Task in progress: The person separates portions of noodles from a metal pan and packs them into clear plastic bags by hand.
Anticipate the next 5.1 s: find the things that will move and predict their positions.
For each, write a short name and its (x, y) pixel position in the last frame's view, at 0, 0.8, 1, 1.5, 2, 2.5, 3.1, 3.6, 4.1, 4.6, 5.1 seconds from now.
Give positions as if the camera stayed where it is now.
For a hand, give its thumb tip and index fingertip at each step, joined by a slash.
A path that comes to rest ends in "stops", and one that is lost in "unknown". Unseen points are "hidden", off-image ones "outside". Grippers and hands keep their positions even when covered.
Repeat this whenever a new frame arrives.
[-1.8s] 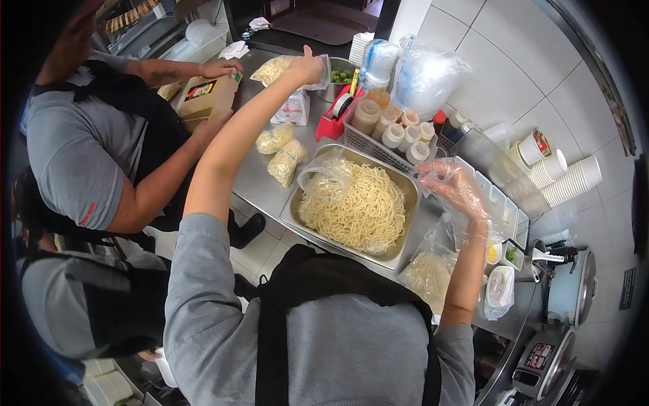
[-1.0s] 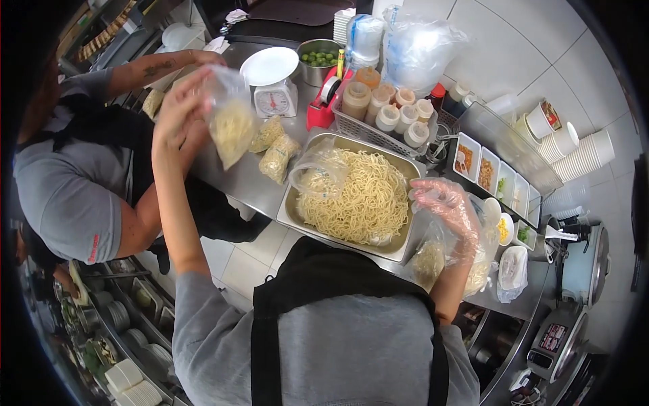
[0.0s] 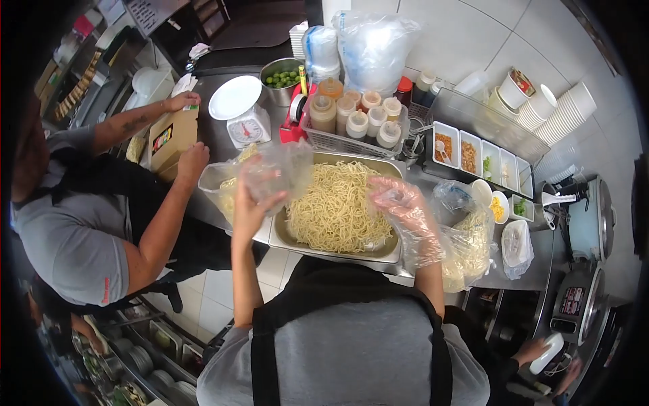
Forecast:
clear plastic portion bag: (279, 173) (351, 194) (362, 188) (364, 184) (334, 164) (338, 157) (283, 169) (266, 169) (273, 171) stops
left hand: (285, 195)/(259, 158) (361, 233)/(324, 172) (375, 246)/(346, 179) (337, 198)/(340, 181) (304, 164)/(290, 151) (304, 198)/(309, 186) (286, 204)/(270, 184) (266, 207)/(251, 185) (269, 205)/(256, 184) stops
right hand: (374, 206)/(371, 181) (337, 201)/(357, 162) (352, 188)/(359, 160) (347, 189)/(347, 156) (354, 232)/(352, 198) (364, 223)/(359, 182) (332, 219)/(318, 208) (346, 199)/(337, 176) (340, 191)/(339, 172) (339, 222)/(319, 210) (333, 207)/(318, 176)

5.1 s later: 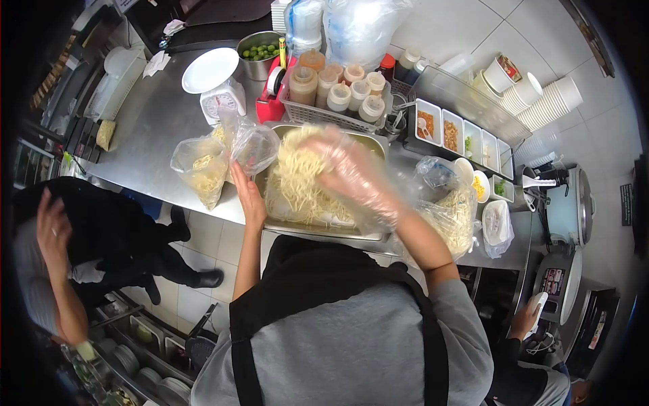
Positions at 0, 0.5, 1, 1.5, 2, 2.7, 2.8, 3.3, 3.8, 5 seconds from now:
clear plastic portion bag: (250, 144) (245, 144) (252, 146) (250, 145) (251, 144) (253, 145) (254, 145) (291, 162) (333, 151) (322, 137)
large handful of yellow noodles: (301, 164) (298, 132) (325, 173) (347, 174) (371, 80) (362, 83) (361, 86) (370, 79) (349, 65) (331, 118)
left hand: (248, 182)/(233, 159) (245, 183)/(230, 159) (247, 184)/(230, 158) (246, 183)/(231, 158) (245, 183)/(231, 159) (246, 182)/(231, 160) (249, 179)/(233, 160) (272, 173)/(270, 132) (319, 149)/(324, 118) (317, 144)/(332, 91)
right hand: (320, 180)/(304, 146) (323, 142)/(310, 102) (331, 174)/(318, 146) (352, 179)/(352, 153) (419, 138)/(431, 52) (575, 86)/(589, 61) (579, 86)/(592, 63) (587, 81)/(597, 60) unknown

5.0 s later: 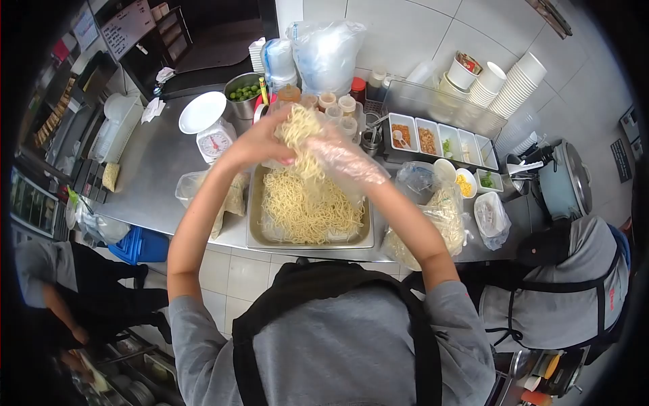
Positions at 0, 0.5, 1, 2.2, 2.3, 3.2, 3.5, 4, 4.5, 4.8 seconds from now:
clear plastic portion bag: (297, 154) (300, 167) (288, 167) (270, 154) (271, 152) (294, 167) (296, 166) (287, 161) (290, 167) (284, 168)
large handful of yellow noodles: (301, 137) (299, 167) (290, 167) (280, 152) (281, 153) (294, 163) (292, 164) (285, 163) (288, 167) (281, 167)
left hand: (292, 159)/(301, 115) (288, 178)/(294, 127) (281, 177)/(290, 133) (262, 152)/(261, 108) (254, 153)/(256, 109) (291, 174)/(296, 128) (285, 175)/(291, 131) (283, 162)/(282, 122) (280, 175)/(282, 144) (272, 167)/(271, 131)
right hand: (301, 138)/(294, 120) (281, 164)/(277, 147) (307, 161)/(297, 137) (291, 193)/(302, 183) (296, 170)/(299, 167) (312, 176)/(302, 162) (319, 140)/(312, 137) (313, 179)/(316, 158) (308, 111)/(310, 107) (287, 146)/(268, 127)

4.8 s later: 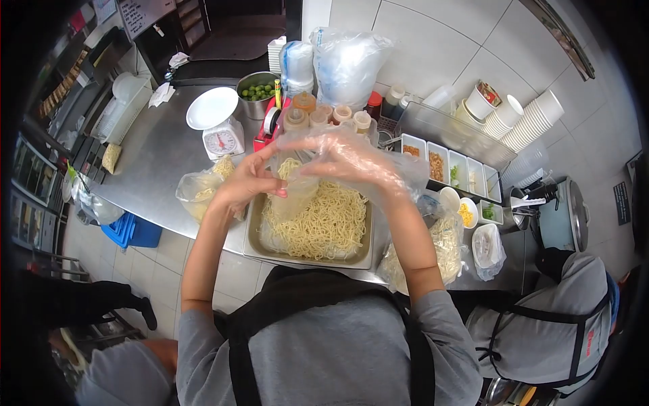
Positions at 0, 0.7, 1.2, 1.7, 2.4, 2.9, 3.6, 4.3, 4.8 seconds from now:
clear plastic portion bag: (293, 186) (207, 92) (208, 105) (202, 107) (235, 130) (242, 183) (256, 183) (273, 184) (283, 186)
few strands of noodles: hidden hidden hidden hidden (315, 233) (313, 184) (311, 145) (285, 150) (272, 153)
left hand: (281, 184)/(284, 143) (184, 73)/(192, 54) (223, 95)/(227, 81) (225, 99)/(222, 88) (210, 120)/(214, 91) (220, 185)/(227, 144) (234, 185)/(239, 139) unknown
right hand: (301, 167)/(283, 144) (366, 176)/(363, 164) (358, 198)/(356, 179) (284, 231)/(280, 213) (312, 233)/(310, 227) (327, 182)/(324, 173) (327, 93)/(320, 85) unknown

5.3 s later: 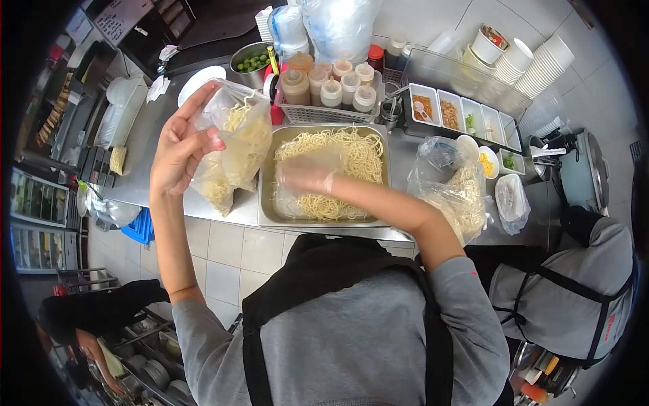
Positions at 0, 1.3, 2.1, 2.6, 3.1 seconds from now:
clear plastic portion bag: (241, 134) (281, 143) (289, 138) (217, 90) (202, 82)
left hand: (214, 134)/(215, 86) (264, 142)/(263, 101) (272, 139)/(270, 93) (180, 75)/(188, 49) (200, 70)/(203, 54)
right hand: (292, 183)/(293, 181) (243, 15)/(241, 16) (273, 78)/(249, 46) (359, 114)/(348, 93) (403, 142)/(397, 129)

